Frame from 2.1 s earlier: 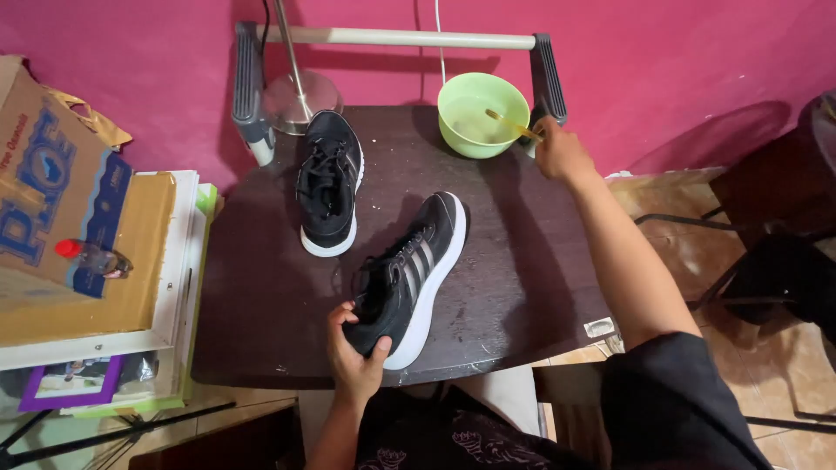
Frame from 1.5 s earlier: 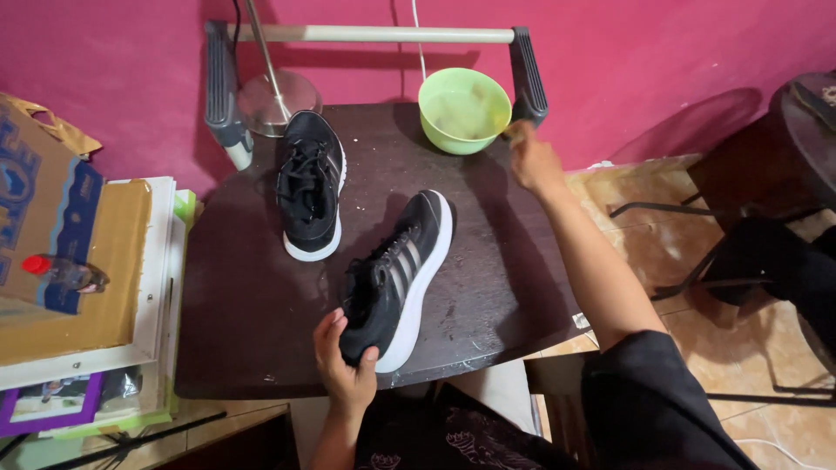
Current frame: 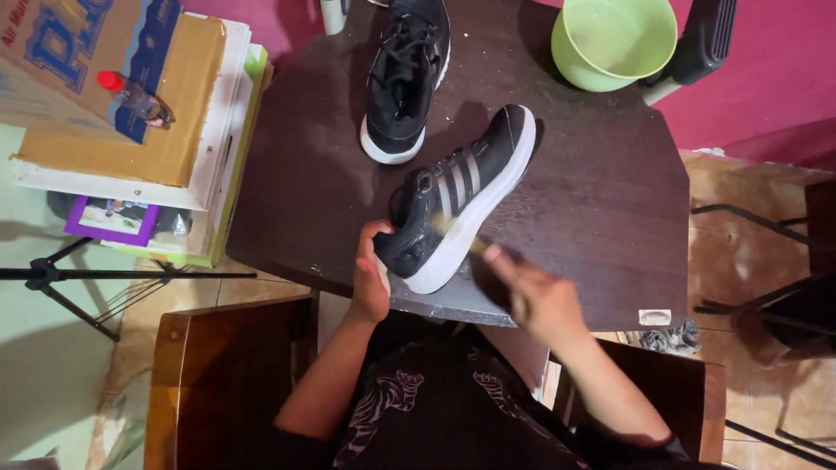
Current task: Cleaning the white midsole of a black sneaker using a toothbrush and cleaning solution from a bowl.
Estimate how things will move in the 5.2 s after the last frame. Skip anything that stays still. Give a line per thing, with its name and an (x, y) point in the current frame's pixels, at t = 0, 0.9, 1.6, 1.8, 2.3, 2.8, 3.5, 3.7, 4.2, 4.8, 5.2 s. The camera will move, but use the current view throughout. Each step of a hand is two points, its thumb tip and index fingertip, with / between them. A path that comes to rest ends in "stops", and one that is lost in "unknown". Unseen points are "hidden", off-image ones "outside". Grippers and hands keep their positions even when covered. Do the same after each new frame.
black sneaker with white midsole: (457, 196) (463, 215) (461, 226) (459, 225) (462, 222) (453, 214) (457, 215) (456, 215) (456, 212) (456, 205) (456, 206)
yellow toothbrush: (468, 239) (429, 298) (431, 292) (423, 302) (441, 288) (465, 274) (449, 265) (480, 221) (501, 191) (453, 268) (483, 227)
left hand: (349, 262)/(387, 231) (325, 305)/(406, 247) (326, 307)/(387, 236) (324, 308)/(384, 234) (323, 306)/(378, 223) (366, 282)/(375, 215) (363, 253)/(372, 218) (367, 251)/(382, 226) (394, 255)/(386, 230) (389, 246)/(382, 222) (391, 249)/(378, 219)
right hand: (515, 283)/(492, 256) (490, 315)/(455, 300) (497, 324)/(464, 306) (472, 331)/(448, 311) (504, 333)/(470, 308) (514, 297)/(515, 312) (502, 290)/(473, 274) (527, 257)/(513, 267) (539, 237)/(519, 215) (516, 281)/(490, 276) (536, 260)/(507, 248)

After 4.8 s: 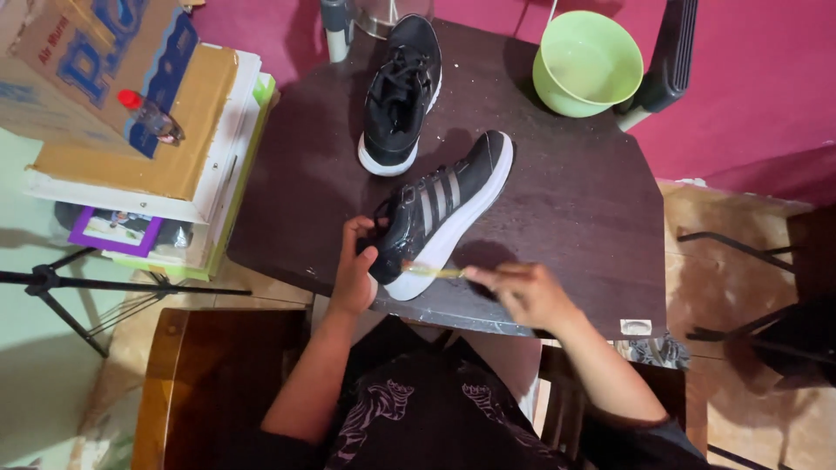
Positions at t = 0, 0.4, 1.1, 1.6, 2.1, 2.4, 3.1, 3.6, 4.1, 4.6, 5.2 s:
black sneaker with white midsole: (441, 210) (442, 212) (453, 229) (457, 230) (463, 235) (459, 229) (445, 232) (447, 234) stops
yellow toothbrush: (440, 272) (466, 229) (518, 207) (477, 239) (490, 251) (464, 278) (440, 286) (438, 292) (439, 287) (437, 285) (494, 234)
left hand: (379, 248)/(374, 227) (381, 251)/(370, 224) (390, 272)/(364, 238) (391, 275)/(363, 244) (405, 279)/(372, 250) (393, 273)/(363, 243) (380, 265)/(360, 230) (376, 266)/(355, 236) (379, 267)/(358, 234) (381, 271)/(361, 238) (387, 273)/(368, 234)
right hand: (499, 284)/(475, 278) (515, 260)/(488, 248) (551, 272)/(529, 242) (509, 293)/(484, 270) (560, 282)/(541, 261) (516, 318)/(497, 316) (497, 315)/(468, 302) (494, 316)/(465, 299) (494, 309)/(469, 293) (495, 311)/(467, 294) (524, 283)/(517, 298)

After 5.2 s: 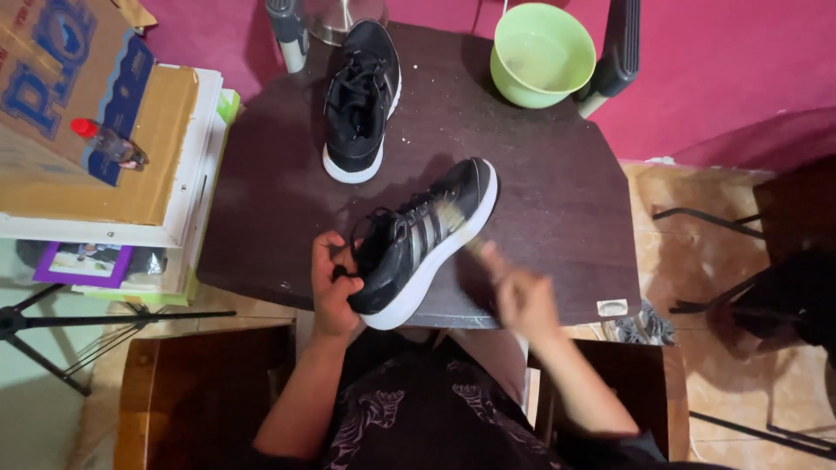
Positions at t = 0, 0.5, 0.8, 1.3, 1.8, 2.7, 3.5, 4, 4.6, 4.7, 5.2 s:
yellow toothbrush: (465, 232) (458, 261) (433, 282) (426, 306) (408, 328) (428, 305) (506, 253) (476, 255) (421, 318) (402, 350) (421, 310)
right hand: (498, 278)/(493, 293) (499, 291)/(476, 283) (480, 303)/(462, 304) (482, 322)/(455, 316) (459, 346)/(433, 331) (471, 331)/(442, 333) (515, 315)/(503, 287) (507, 299)/(489, 277) (468, 344)/(443, 325) (476, 323)/(453, 304) (473, 344)/(448, 325)

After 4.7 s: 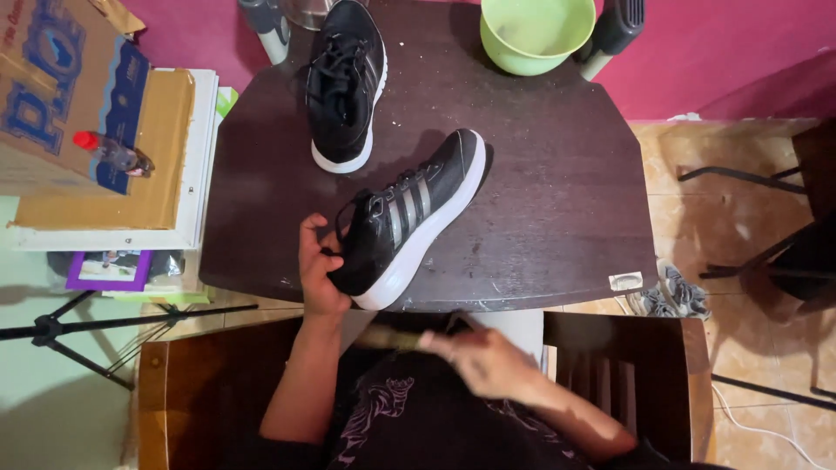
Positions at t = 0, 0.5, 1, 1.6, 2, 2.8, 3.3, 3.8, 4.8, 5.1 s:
black sneaker with white midsole: (409, 215) (409, 216) (412, 217) (409, 218) (409, 219) (410, 218) (404, 214) (423, 224) (423, 230) (410, 232)
yellow toothbrush: (398, 339) (418, 297) (533, 203) (607, 214) (561, 229) (493, 211) (448, 230) (514, 179) (493, 211) (510, 214)
left hand: (343, 262)/(323, 223) (342, 261)/(323, 225) (345, 264)/(324, 227) (341, 263)/(323, 226) (341, 266)/(324, 227) (342, 264)/(324, 227) (337, 260)/(319, 224) (357, 270)/(333, 231) (365, 277)/(340, 231) (339, 270)/(319, 218)
right hand: (473, 308)/(449, 290) (473, 329)/(447, 311) (557, 269)/(548, 235) (598, 264)/(616, 234) (581, 280)/(571, 250) (523, 260)/(512, 233) (488, 271)/(472, 265) (540, 229)/(534, 228) (529, 255)/(518, 250) (551, 244)/(531, 226)

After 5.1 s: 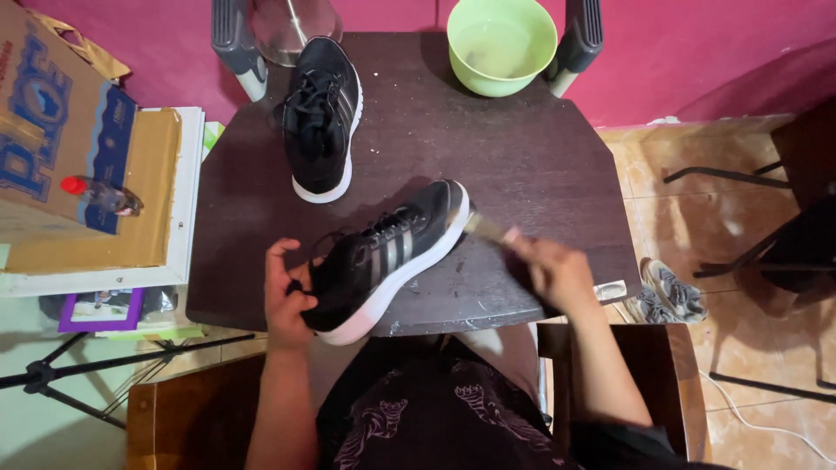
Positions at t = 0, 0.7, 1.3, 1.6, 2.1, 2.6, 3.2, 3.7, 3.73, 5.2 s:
black sneaker with white midsole: (389, 257) (376, 259) (382, 261) (384, 261) (388, 262) (389, 263) (388, 262) (377, 256) (376, 256) (369, 248)
yellow toothbrush: (489, 231) (465, 231) (490, 202) (494, 200) (498, 207) (497, 220) (486, 219) (467, 234) (458, 243) (468, 244)
left hand: (320, 300)/(297, 250) (299, 300)/(279, 241) (305, 301)/(287, 239) (312, 302)/(294, 239) (315, 305)/(296, 241) (316, 307)/(299, 242) (319, 310)/(301, 244) (298, 296)/(286, 237) (298, 296)/(286, 237) (289, 286)/(284, 235)
right hand: (531, 258)/(510, 242) (509, 264)/(489, 245) (521, 247)/(506, 223) (525, 246)/(512, 223) (525, 256)/(515, 231) (525, 267)/(513, 239) (509, 268)/(502, 244) (498, 278)/(486, 254) (491, 286)/(478, 263) (499, 282)/(484, 259)

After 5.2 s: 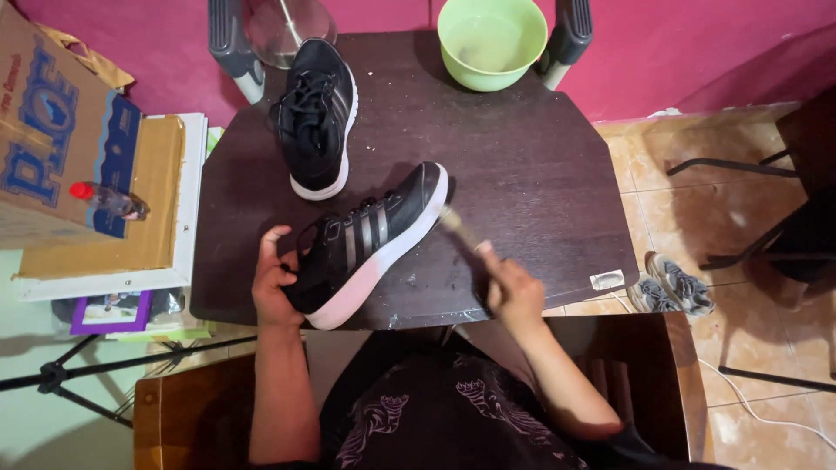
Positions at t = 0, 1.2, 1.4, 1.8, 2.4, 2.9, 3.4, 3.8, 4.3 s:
black sneaker with white midsole: (368, 243) (392, 223) (388, 223) (389, 226) (385, 232) (380, 234) (370, 254) (367, 258) (378, 269)
yellow toothbrush: (466, 236) (461, 239) (388, 326) (414, 283) (411, 261) (416, 261) (446, 246) (449, 233) (461, 215)
left hand: (291, 280)/(286, 231) (334, 265)/(319, 233) (335, 267)/(317, 232) (335, 267)/(321, 234) (318, 267)/(321, 229) (305, 263)/(317, 221) (332, 275)/(298, 226) (359, 317)/(323, 261) (402, 337)/(408, 334)
right hand: (498, 273)/(482, 251) (495, 286)/(482, 263) (443, 344)/(417, 328) (462, 312)/(438, 295) (459, 297)/(435, 278) (463, 295)/(437, 276) (482, 283)/(464, 264) (486, 272)/(471, 262) (501, 268)/(479, 231)

